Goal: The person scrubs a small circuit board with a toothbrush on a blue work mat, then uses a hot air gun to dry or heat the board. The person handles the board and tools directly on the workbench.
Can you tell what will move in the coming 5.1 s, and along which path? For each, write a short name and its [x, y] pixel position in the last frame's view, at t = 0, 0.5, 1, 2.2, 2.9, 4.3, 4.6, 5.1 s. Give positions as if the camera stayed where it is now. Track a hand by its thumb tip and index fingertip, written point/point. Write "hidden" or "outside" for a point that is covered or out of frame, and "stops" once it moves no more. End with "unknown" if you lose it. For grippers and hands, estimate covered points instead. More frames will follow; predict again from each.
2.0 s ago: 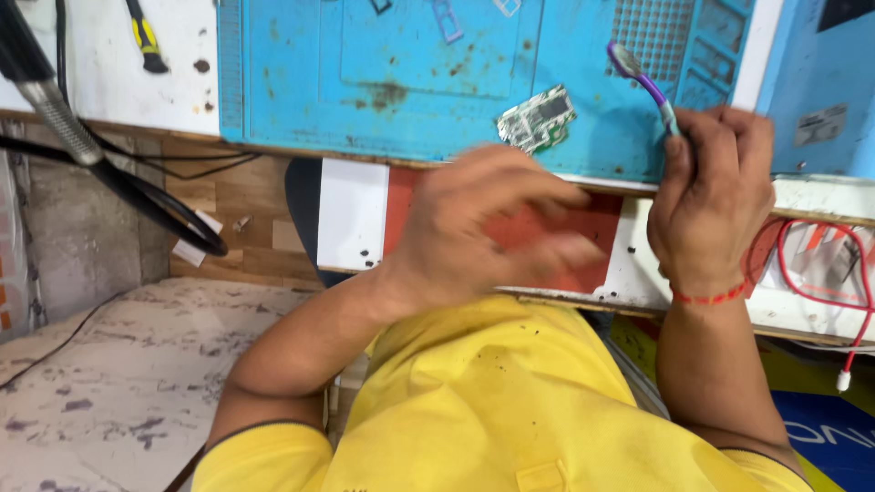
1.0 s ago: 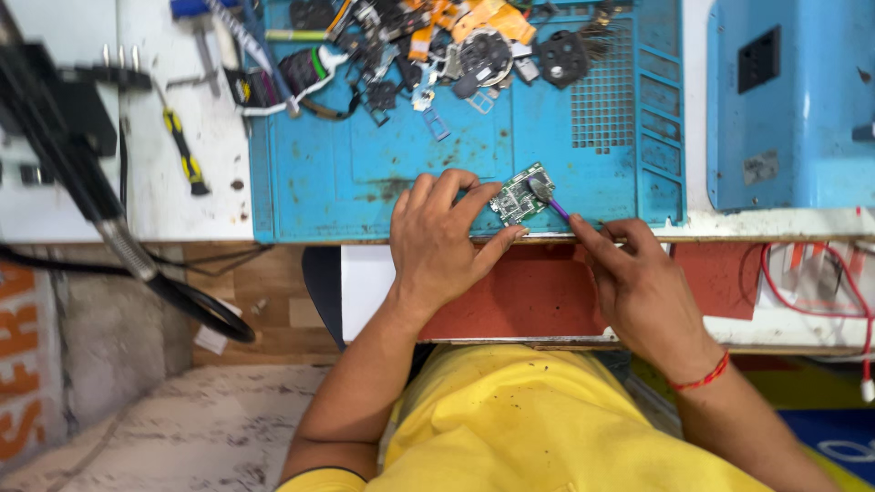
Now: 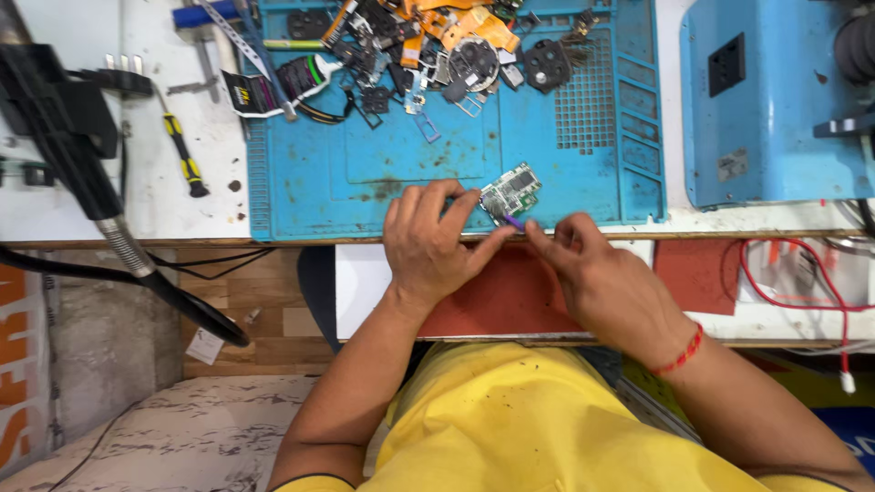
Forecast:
purple toothbrush: [513, 220] [515, 221] [523, 210] [536, 189] [533, 181] [533, 193] [512, 219] [526, 194]
right hand: [559, 256]/[531, 219] [557, 262]/[532, 215] [568, 259]/[538, 220] [581, 245]/[543, 202] [572, 238]/[540, 193] [577, 248]/[544, 200] [560, 257]/[528, 218] [576, 244]/[545, 202]

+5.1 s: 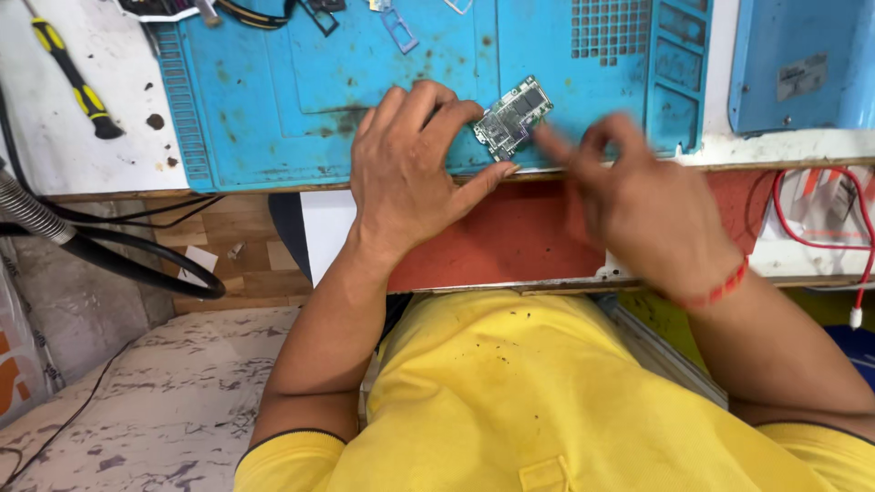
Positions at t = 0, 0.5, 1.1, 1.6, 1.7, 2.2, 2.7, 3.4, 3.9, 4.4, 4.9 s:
purple toothbrush: [526, 133] [539, 114] [507, 157] [533, 112] [524, 132] [536, 161] [528, 144] [536, 95] [538, 106] [505, 162] [510, 157]
small green circuit board: [513, 118] [506, 121] [509, 121] [504, 117] [499, 126] [500, 132] [504, 131] [503, 125] [499, 137] [501, 134] [503, 130]
left hand: [507, 172]/[473, 121] [504, 170]/[478, 112] [501, 170]/[472, 102] stops
right hand: [583, 194]/[550, 143] [577, 193]/[551, 131] [572, 204]/[530, 155] [587, 171]/[546, 123] [589, 194]/[538, 145] [586, 204]/[538, 142] [592, 200]/[552, 152] [588, 157]/[547, 105] [589, 178]/[552, 118] [567, 202]/[525, 162] [569, 191]/[524, 153]

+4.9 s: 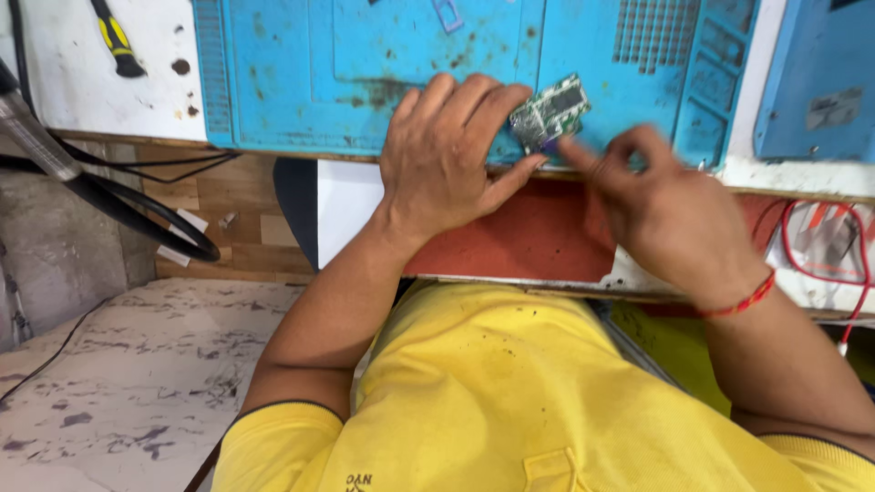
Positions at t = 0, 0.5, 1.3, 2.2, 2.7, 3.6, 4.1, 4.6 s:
purple toothbrush: [550, 144] [579, 119] [550, 138] [578, 128] [590, 126] [592, 94] [587, 101] [596, 107]
small green circuit board: [550, 112] [552, 108] [551, 105] [543, 144] [555, 137] [550, 121] [547, 127] [547, 117]
left hand: [539, 157]/[521, 85] [544, 158]/[525, 89] [539, 156]/[523, 87] [540, 186]/[524, 119] [543, 182]/[529, 116] [536, 167]/[523, 104] [541, 168]/[527, 105] [541, 162]/[523, 99]
right hand: [605, 185]/[565, 140] [624, 177]/[594, 134] [596, 194]/[568, 141] [607, 205]/[586, 152] [623, 197]/[597, 138] [623, 187]/[589, 129] [621, 176]/[591, 117] [633, 177]/[604, 126]

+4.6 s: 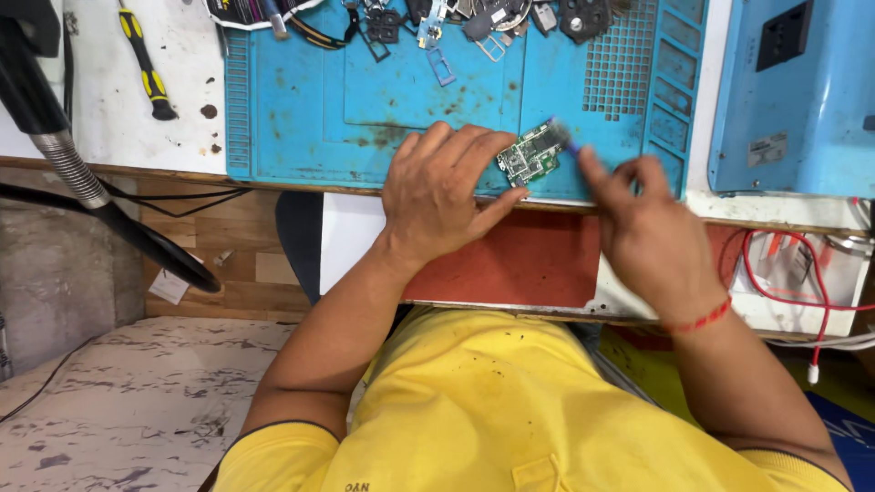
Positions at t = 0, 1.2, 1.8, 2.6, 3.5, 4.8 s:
purple toothbrush: [571, 146] [530, 184] [559, 152] [551, 162] [539, 184] [525, 208]
small green circuit board: [530, 153] [538, 156] [535, 153] [538, 152] [533, 154] [532, 175]
left hand: [527, 191]/[510, 138] [526, 192]/[510, 137] [529, 189]/[511, 139] [528, 187]/[510, 140] [529, 196]/[509, 142] [519, 204]/[506, 157]
right hand: [606, 206]/[579, 162] [583, 218]/[556, 173] [594, 216]/[571, 158] [598, 222]/[568, 160] [582, 236]/[562, 181] [582, 246]/[555, 195]

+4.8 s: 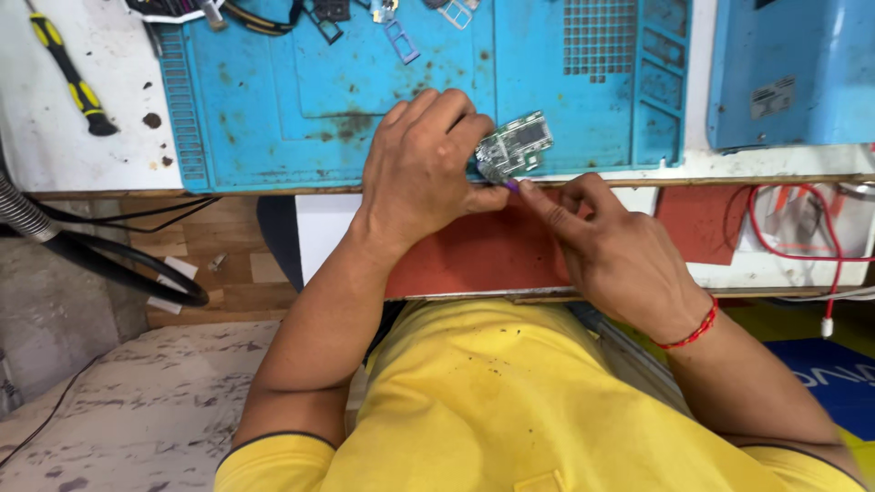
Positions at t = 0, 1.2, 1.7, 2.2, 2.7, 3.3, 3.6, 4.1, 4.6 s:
purple toothbrush: [510, 183] [524, 169] [549, 135] [548, 150] [513, 178] [543, 125] [517, 175] [525, 131] [540, 179]
left hand: [503, 179]/[482, 129] [506, 194]/[492, 114] unknown
right hand: [576, 219]/[542, 166] [588, 199]/[534, 170] [607, 184]/[561, 156] [608, 184]/[548, 143] [590, 194]/[550, 155] [593, 193]/[551, 155] [591, 193]/[546, 160] [571, 208]/[534, 150] [603, 226]/[553, 180]

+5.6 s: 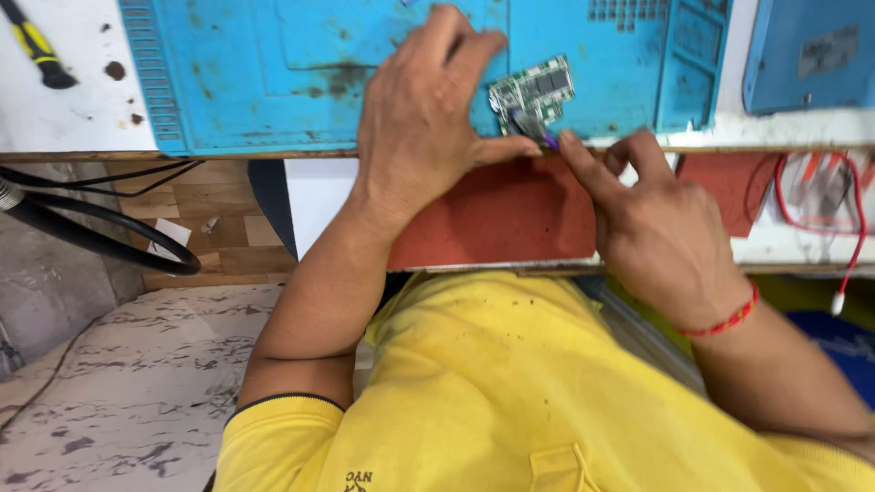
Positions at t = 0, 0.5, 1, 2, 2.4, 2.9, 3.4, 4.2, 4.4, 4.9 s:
purple toothbrush: [547, 138] [532, 142] [576, 106] [524, 142] [570, 109] [566, 102] [550, 114] [523, 143] stops
left hand: [530, 148]/[500, 43] [520, 146]/[492, 92] [536, 142]/[498, 99] [538, 139]/[476, 105] [529, 153]/[497, 97] [534, 151]/[495, 97] [528, 152]/[493, 100] [526, 150]/[493, 99] [523, 152]/[492, 96] [534, 142]/[487, 95]
right hand: [591, 171]/[544, 108] [604, 200]/[581, 142] [617, 166]/[592, 99] [597, 179]/[556, 120] [602, 178]/[580, 121] [588, 163]/[565, 105] [594, 161]/[570, 104] [587, 177]/[548, 120] [592, 174]/[563, 122] [595, 192]/[555, 124]

